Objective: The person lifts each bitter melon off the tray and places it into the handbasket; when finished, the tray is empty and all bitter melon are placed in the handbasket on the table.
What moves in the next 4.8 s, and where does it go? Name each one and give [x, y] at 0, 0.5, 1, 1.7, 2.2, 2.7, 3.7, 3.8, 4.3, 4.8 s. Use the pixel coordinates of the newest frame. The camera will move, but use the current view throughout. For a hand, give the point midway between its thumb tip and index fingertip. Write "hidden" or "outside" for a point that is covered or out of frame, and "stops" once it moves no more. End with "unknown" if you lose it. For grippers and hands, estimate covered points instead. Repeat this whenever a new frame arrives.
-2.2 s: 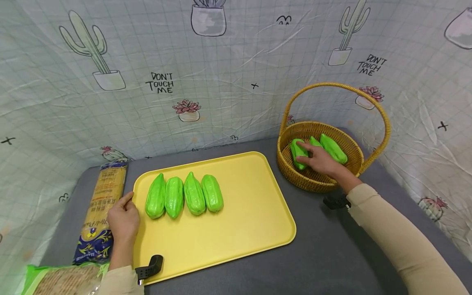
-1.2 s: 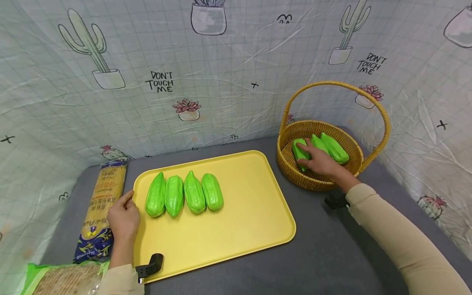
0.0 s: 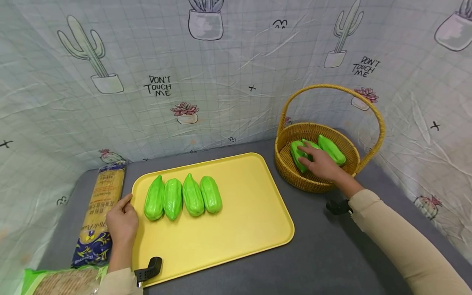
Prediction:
right hand: [297, 153] [298, 152] [291, 147] [266, 158] [244, 165] [219, 181] [204, 190] stops

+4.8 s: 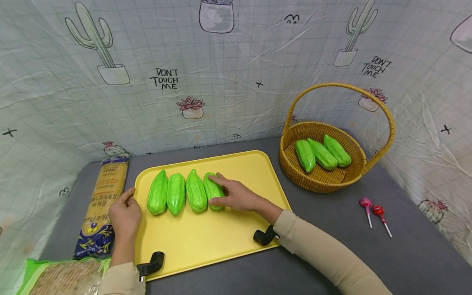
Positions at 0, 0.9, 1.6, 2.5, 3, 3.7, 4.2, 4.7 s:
green bitter melon: [214, 191] [223, 185] [248, 167] [274, 152] [286, 150] [297, 148] [296, 153] [294, 154]
right hand: [207, 189] [217, 182] [244, 163] [273, 147] [284, 144] [295, 142] [293, 148] [291, 150]

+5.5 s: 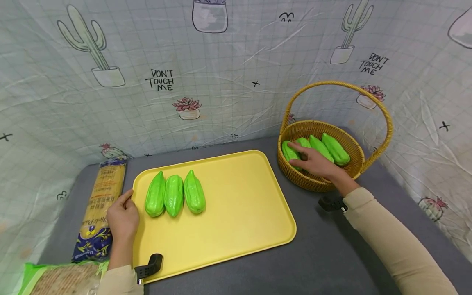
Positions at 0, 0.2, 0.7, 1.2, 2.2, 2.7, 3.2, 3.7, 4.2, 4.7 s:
right hand: [287, 152] [287, 152] [286, 151] [288, 151] [279, 144] [253, 159] [223, 176] [202, 185] unknown

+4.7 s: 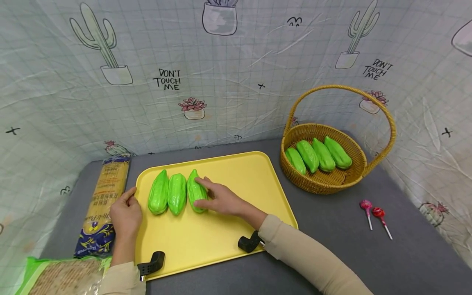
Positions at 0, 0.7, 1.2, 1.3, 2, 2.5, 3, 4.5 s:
green bitter melon: [197, 193] [197, 192] [197, 192] [197, 192] [206, 185] [227, 176] [251, 167] [325, 145]

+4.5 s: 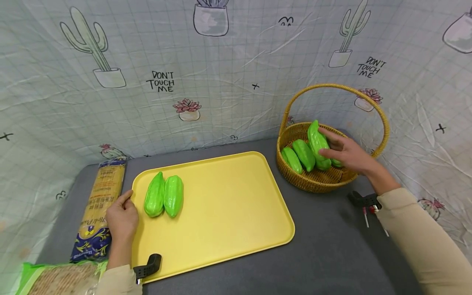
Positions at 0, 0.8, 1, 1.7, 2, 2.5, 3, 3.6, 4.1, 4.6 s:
green bitter melon: [319, 143] [323, 146] [324, 146] [328, 147] stops
right hand: [318, 139] [322, 141] [323, 141] [327, 139] [330, 138] [328, 138] [311, 141] [273, 156] [239, 166] [214, 179]

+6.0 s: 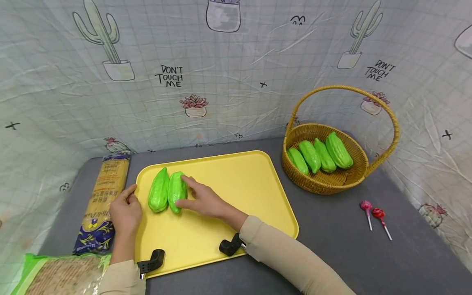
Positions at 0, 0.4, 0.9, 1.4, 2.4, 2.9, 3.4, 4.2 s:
green bitter melon: [177, 192] [177, 192] [177, 193] [178, 193] [179, 194] [180, 195] [185, 194] [212, 181]
right hand: [176, 188] [171, 189] [170, 191] [172, 190] [173, 191] [175, 192] [181, 192] [211, 180]

